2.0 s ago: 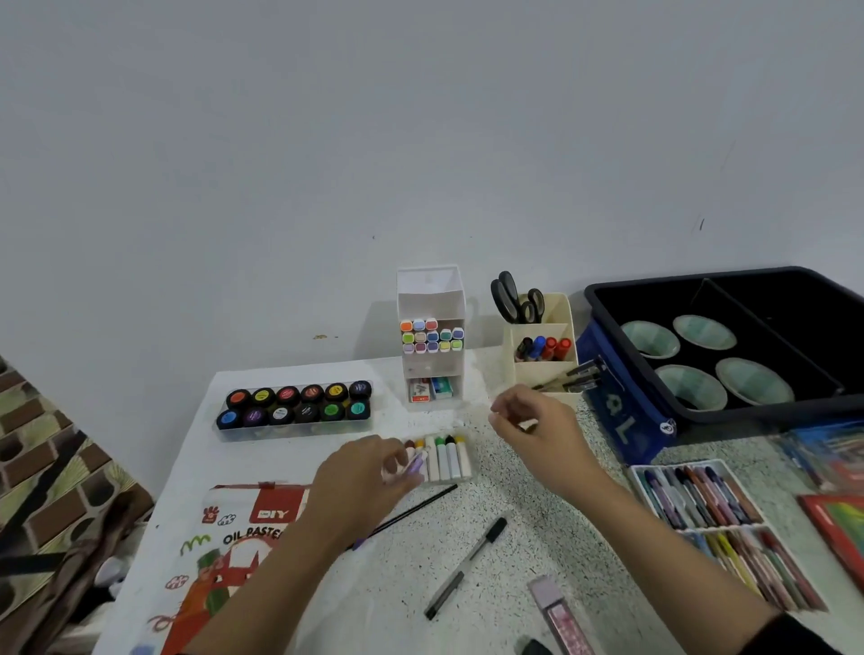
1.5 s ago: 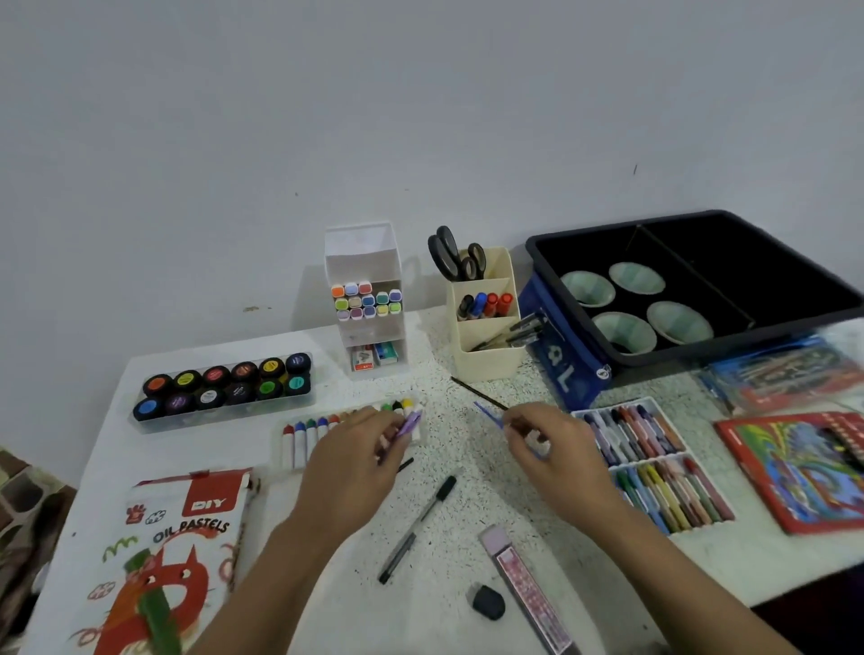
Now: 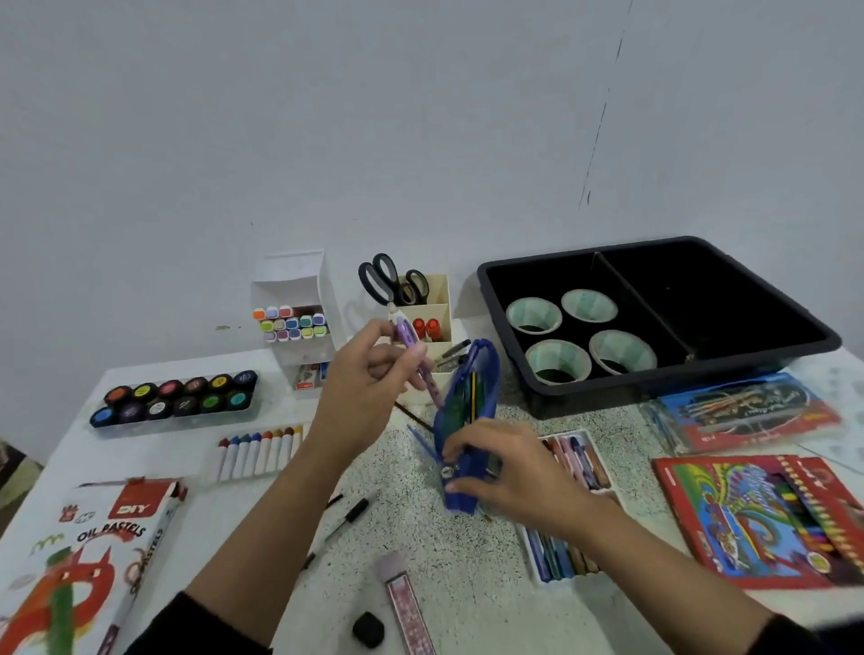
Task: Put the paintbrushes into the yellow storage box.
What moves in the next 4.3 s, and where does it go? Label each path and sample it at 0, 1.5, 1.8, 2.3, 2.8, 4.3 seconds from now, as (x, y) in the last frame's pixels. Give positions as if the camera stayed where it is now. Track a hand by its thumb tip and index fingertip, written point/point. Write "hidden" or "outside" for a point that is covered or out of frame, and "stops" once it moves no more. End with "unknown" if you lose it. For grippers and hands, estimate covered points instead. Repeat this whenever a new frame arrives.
blue zippered pencil case: (467, 419) (475, 402) (491, 421) (492, 378) (499, 408) (499, 408)
blue paintbrush: (424, 444) (424, 444) (424, 444) (424, 444) (424, 444) (410, 232)
black paintbrush: (414, 419) (414, 419) (414, 419) (414, 419) (459, 447) (482, 240)
left hand: (419, 347)/(415, 348) (483, 441)/(465, 470) (486, 442)/(460, 471) (516, 417)/(485, 436) (441, 457)/(454, 441) (409, 230)/(414, 231)
right hand: (445, 491)/(446, 458) (465, 425)/(475, 422) (484, 353)/(495, 352) (486, 313)/(490, 315) (468, 416)/(466, 424) (501, 212)/(490, 223)

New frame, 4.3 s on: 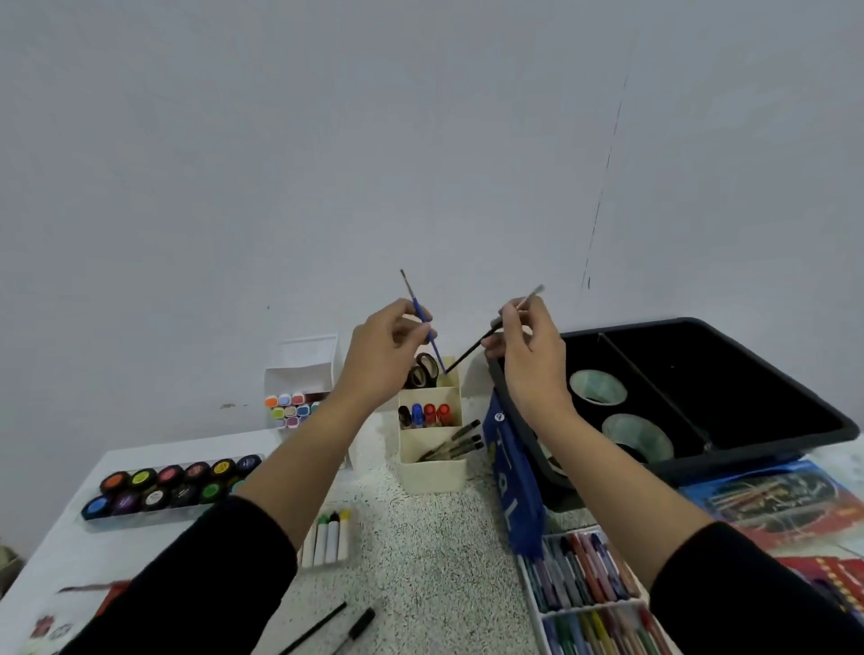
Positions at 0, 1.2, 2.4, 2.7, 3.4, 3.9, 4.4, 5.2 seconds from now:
black paintbrush: (493, 330) (462, 364) stops
long black paintbrush: (311, 631) (311, 631) (463, 391) (473, 328) (436, 370) (436, 370) hidden hidden
black-capped ballpoint pen: (351, 635) (351, 635) (351, 635) (351, 635) (351, 635) outside (386, 471) (426, 456)
left hand: (424, 321)/(428, 322) (369, 417)/(370, 421) (365, 471)/(373, 473) (411, 479)/(413, 471) (392, 510)/(378, 515) (368, 612)/(354, 605) (389, 468)/(389, 475) (441, 470)/(438, 444)
right hand: (511, 306)/(501, 316) (418, 449)/(413, 458) (457, 428)/(458, 406) (459, 333)/(454, 347) (447, 368)/(458, 359) (470, 463)/(454, 438) (465, 458)/(459, 445) (450, 456)/(440, 443)

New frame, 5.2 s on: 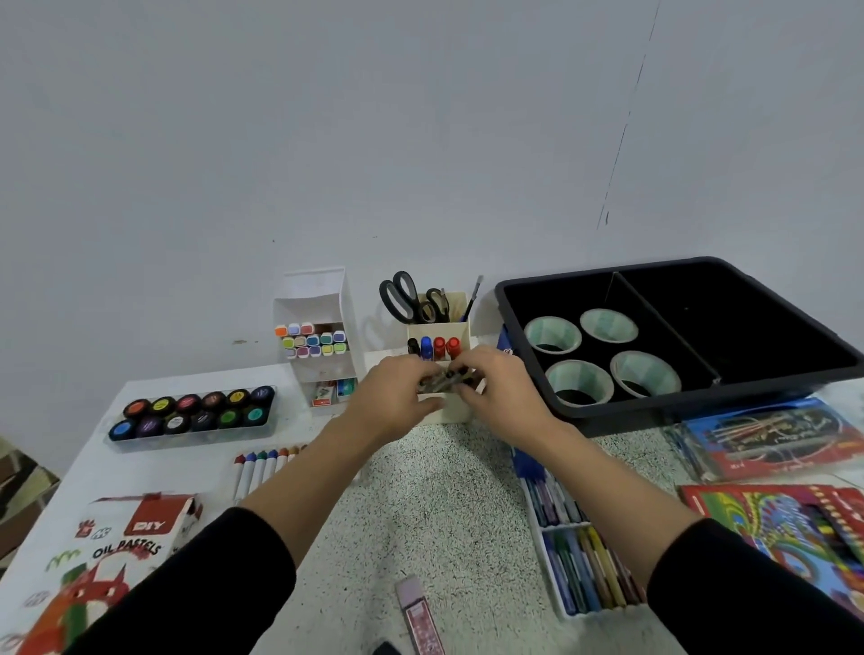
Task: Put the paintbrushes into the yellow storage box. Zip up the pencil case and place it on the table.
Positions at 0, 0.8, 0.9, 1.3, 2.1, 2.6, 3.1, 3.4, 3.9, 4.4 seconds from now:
blue zippered pencil case: (524, 459) (524, 459) (524, 459) (524, 459) (535, 408) (515, 406) (433, 481) (443, 476) (453, 477) (430, 475)
pink pencil lead case: (420, 620) (420, 620) (420, 620) (450, 646) (554, 454) (554, 483) hidden hidden hidden (581, 514)
left hand: (449, 399)/(447, 376) (400, 432)/(400, 420) (387, 482)/(390, 479) (378, 512)/(384, 509) (546, 461)/(518, 422) (462, 429)/(467, 430) (331, 496)/(352, 487) (430, 463)/(436, 424) (443, 453)/(433, 456) (413, 444)/(406, 451)
right hand: (458, 386)/(449, 374) (451, 430)/(443, 421) (425, 495)/(432, 496) (414, 620)/(432, 584) (555, 474)/(551, 446) (556, 486)/(543, 453) (491, 466)/(498, 408) (473, 467)/(467, 444) (484, 447)/(482, 447) (538, 482)/(569, 481)

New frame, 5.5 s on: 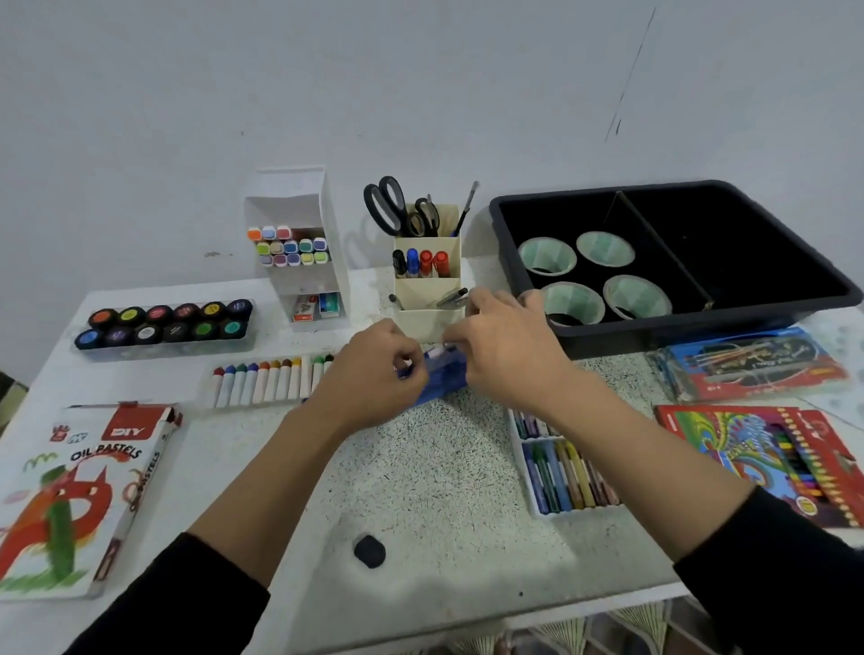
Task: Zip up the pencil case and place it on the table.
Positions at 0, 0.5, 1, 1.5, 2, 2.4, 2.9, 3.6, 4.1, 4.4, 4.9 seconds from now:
blue zippered pencil case: (437, 377) (404, 385) (392, 391) (373, 399) (388, 394) (379, 403) (398, 399) (395, 400) (377, 404) (377, 405) (416, 373)
small black eraser: (369, 551) (369, 551) (369, 551) (369, 551) (369, 551) (369, 551) (369, 549) (444, 383) hidden hidden hidden
left hand: (425, 365)/(425, 372) (403, 414)/(399, 353) (382, 388)/(382, 376) (364, 393)/(370, 381) (362, 393)/(366, 387) (375, 398)/(377, 396) (351, 402)/(355, 392) (352, 400)/(371, 390) (364, 401)/(379, 391) (370, 391)/(381, 379) (379, 375)/(384, 372)
right hand: (467, 349)/(447, 340) (444, 367)/(424, 367) (415, 371)/(400, 374) (394, 376)/(397, 384) (451, 356)/(446, 352) (405, 388)/(397, 395) (366, 566)/(356, 520) (445, 391)/(433, 387) (384, 399)/(406, 393) (403, 379)/(412, 384) (481, 325)/(488, 329)

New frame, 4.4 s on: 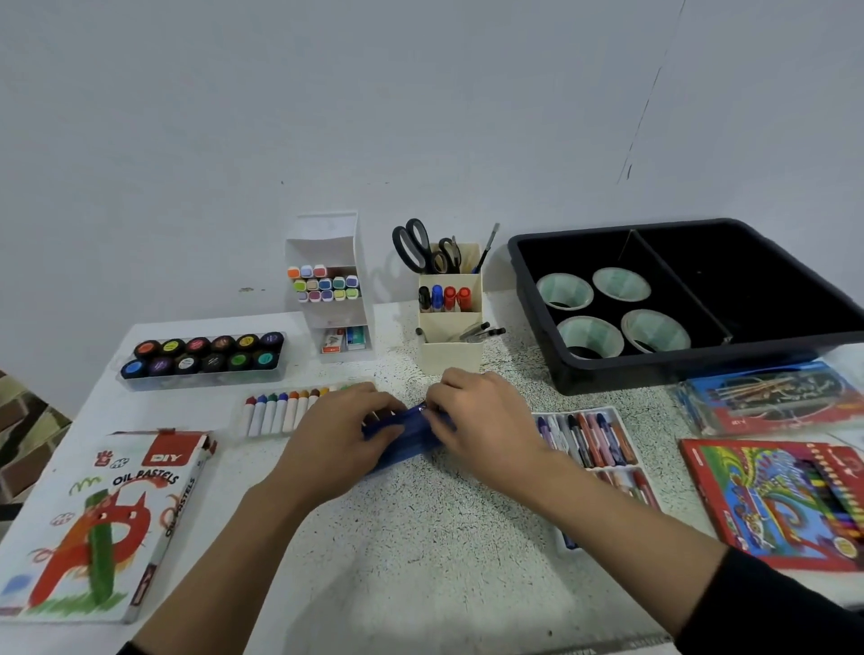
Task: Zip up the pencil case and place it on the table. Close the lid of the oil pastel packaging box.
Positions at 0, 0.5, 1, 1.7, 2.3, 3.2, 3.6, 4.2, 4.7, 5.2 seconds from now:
blue zippered pencil case: (404, 435) (441, 404) (485, 374) (529, 338) (527, 367) (516, 356) stops
white tray of oil pastels: (594, 473) (594, 473) (594, 473) (611, 478) (578, 517) (344, 512) (290, 524) (306, 534) (330, 498) (321, 480)
oil pastel packaging box: (105, 524) (105, 524) (105, 524) (105, 524) (105, 524) (103, 528) (65, 572) (90, 571) (147, 551) (152, 535)
left hand: (398, 421)/(408, 409) (407, 406)/(413, 403) (450, 375)/(454, 379) (521, 350)/(522, 347) (545, 347)/(538, 336) (220, 471)/(158, 429) (175, 565)/(181, 470) (193, 595)/(217, 479) (212, 608)/(238, 513) (222, 588)/(236, 506)
right hand: (430, 410)/(439, 415) (504, 358)/(510, 362) (540, 329)/(537, 324) (612, 452)/(601, 424) (586, 560)/(553, 483) (328, 551)/(343, 466) (299, 537)/(307, 448) (358, 591)/(276, 476) (329, 569)/(343, 430) (305, 551)/(336, 415)

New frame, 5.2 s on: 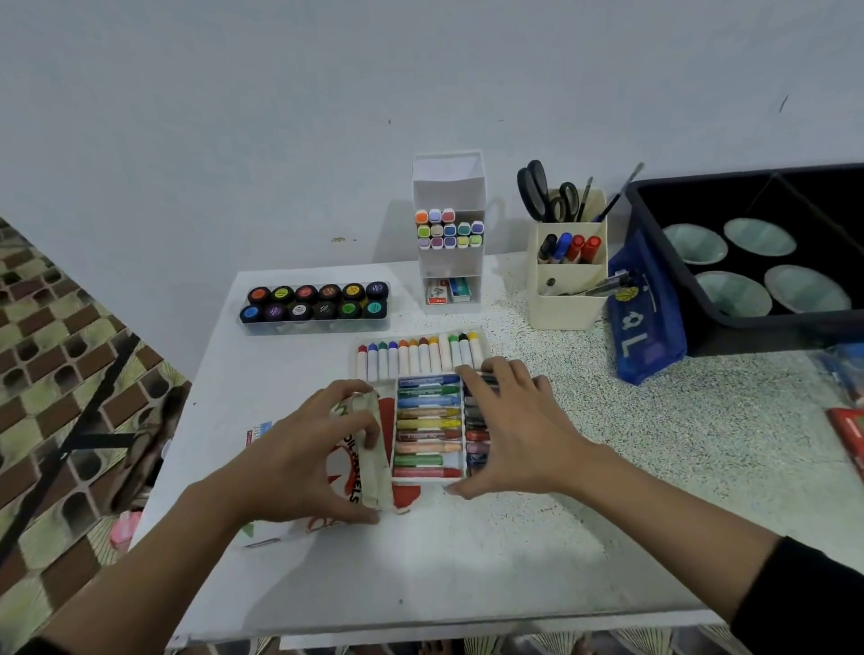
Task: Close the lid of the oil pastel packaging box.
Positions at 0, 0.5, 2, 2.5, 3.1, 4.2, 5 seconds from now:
white tray of oil pastels: (459, 427) (475, 436) (497, 437) hidden hidden hidden hidden
oil pastel packaging box: (321, 466) (354, 462) (427, 457) (443, 455) (445, 481) (451, 507) (482, 506)
left hand: (382, 519)/(380, 445) (418, 508)/(418, 431) (492, 500)/(486, 420) (514, 491)/(496, 374) (487, 452)/(496, 399) (482, 463)/(477, 424) (474, 406)/(456, 400)
right hand: (446, 491)/(460, 365) (478, 500)/(469, 369) (506, 448)/(484, 406) (492, 455)/(493, 403) (508, 426)/(504, 424) (493, 440)/(490, 430) (486, 409)/(488, 414)

